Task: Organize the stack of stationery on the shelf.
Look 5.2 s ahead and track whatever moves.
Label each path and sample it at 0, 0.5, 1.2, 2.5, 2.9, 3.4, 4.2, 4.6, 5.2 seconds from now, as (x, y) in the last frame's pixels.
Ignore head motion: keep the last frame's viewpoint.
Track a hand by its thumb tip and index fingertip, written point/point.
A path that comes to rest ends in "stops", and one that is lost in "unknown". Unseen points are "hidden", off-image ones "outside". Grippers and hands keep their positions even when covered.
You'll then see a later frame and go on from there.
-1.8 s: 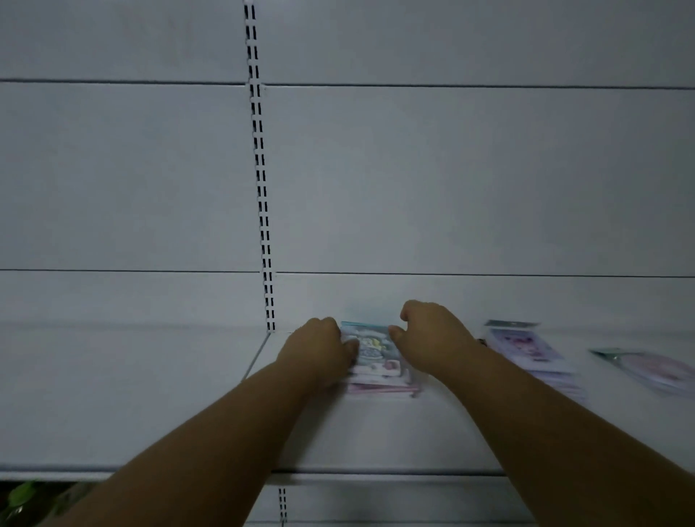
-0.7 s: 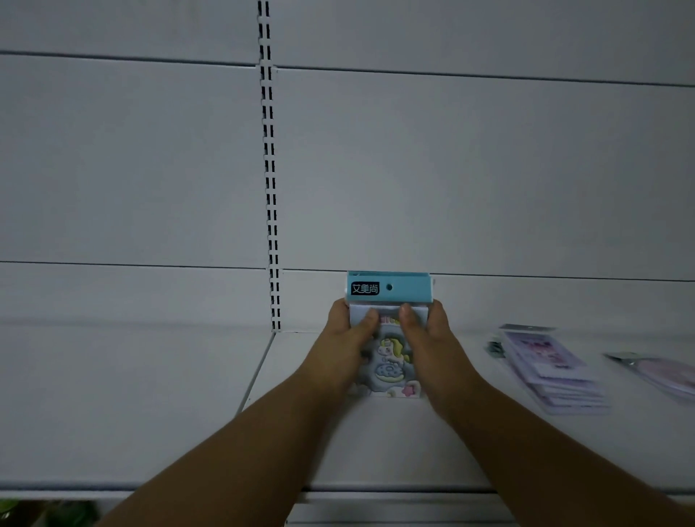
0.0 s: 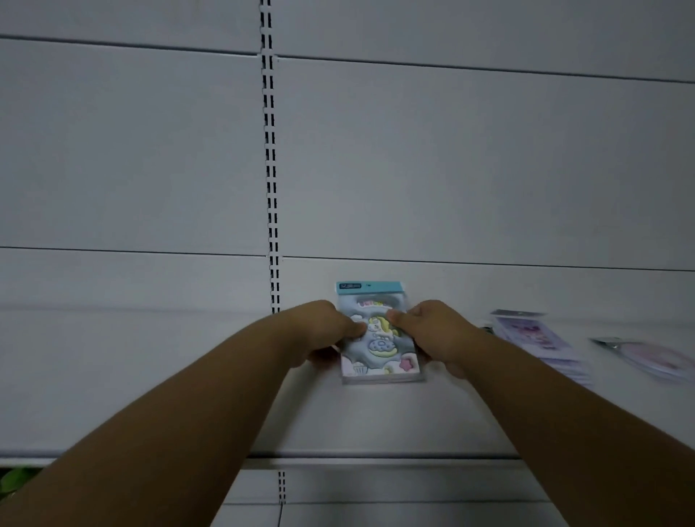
stack of blue cartoon stationery packs: (377, 332) (382, 349) (379, 348) (378, 347) (381, 346) (381, 347) (379, 345) (386, 347) (385, 345)
left hand: (367, 324)/(356, 335) (364, 318)/(346, 326) (363, 364)/(334, 370) (354, 373)/(333, 373) (354, 358)/(338, 366) (349, 375)/(339, 375) (351, 324)/(339, 350) (356, 326)/(350, 347) (362, 359)/(334, 368)
right hand: (385, 308)/(394, 331) (394, 313)/(418, 342) (406, 367)/(435, 382) (418, 372)/(434, 380) (414, 365)/(429, 377) (415, 371)/(430, 378) (398, 319)/(416, 354) (404, 324)/(421, 359) (411, 361)/(439, 374)

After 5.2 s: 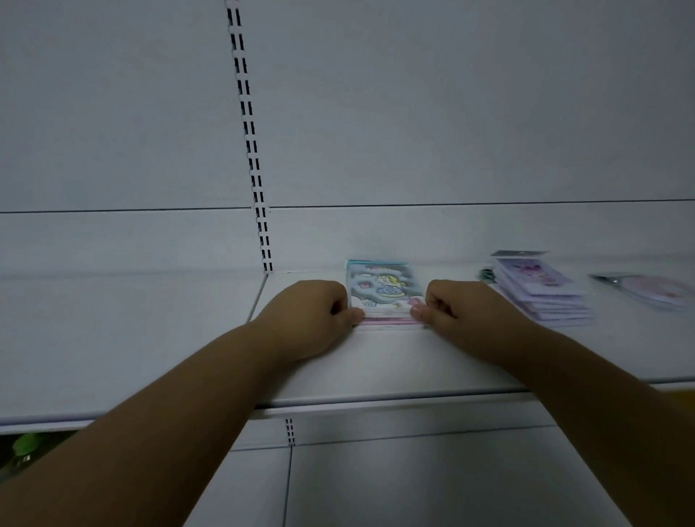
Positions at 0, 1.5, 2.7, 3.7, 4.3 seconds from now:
stack of purple cartoon stationery packs: (538, 288) (538, 288) (538, 288) (542, 288) (559, 265)
left hand: (361, 307)/(333, 317) (362, 321)/(341, 322) (350, 278)/(341, 297) (516, 275)/(510, 281) (558, 253)/(528, 230)
right hand: (411, 305)/(440, 317) (416, 322)/(435, 322) (416, 274)/(424, 297) (536, 268)/(567, 292) (560, 243)/(555, 221)

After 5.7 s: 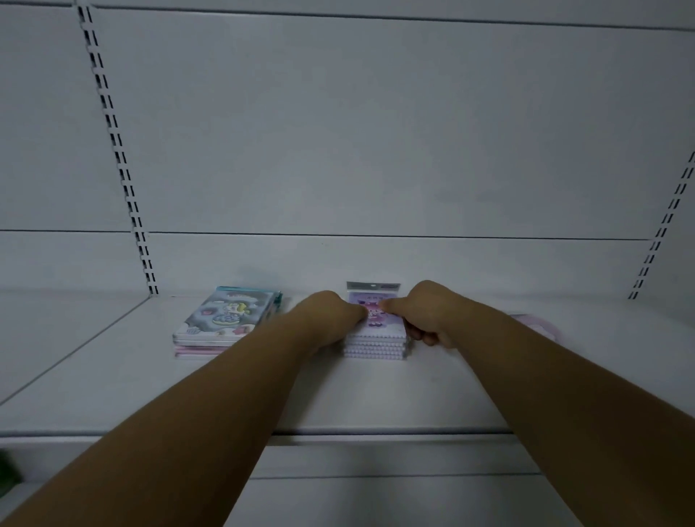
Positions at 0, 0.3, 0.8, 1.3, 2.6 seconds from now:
left hand: (361, 306)/(344, 322) (354, 299)/(327, 328) (355, 347)/(338, 346) (352, 342)/(335, 345) (515, 338)/(488, 325)
right hand: (381, 301)/(403, 323) (398, 308)/(423, 340) (396, 343)/(415, 349) (399, 347)/(413, 355) (549, 312)/(556, 315)

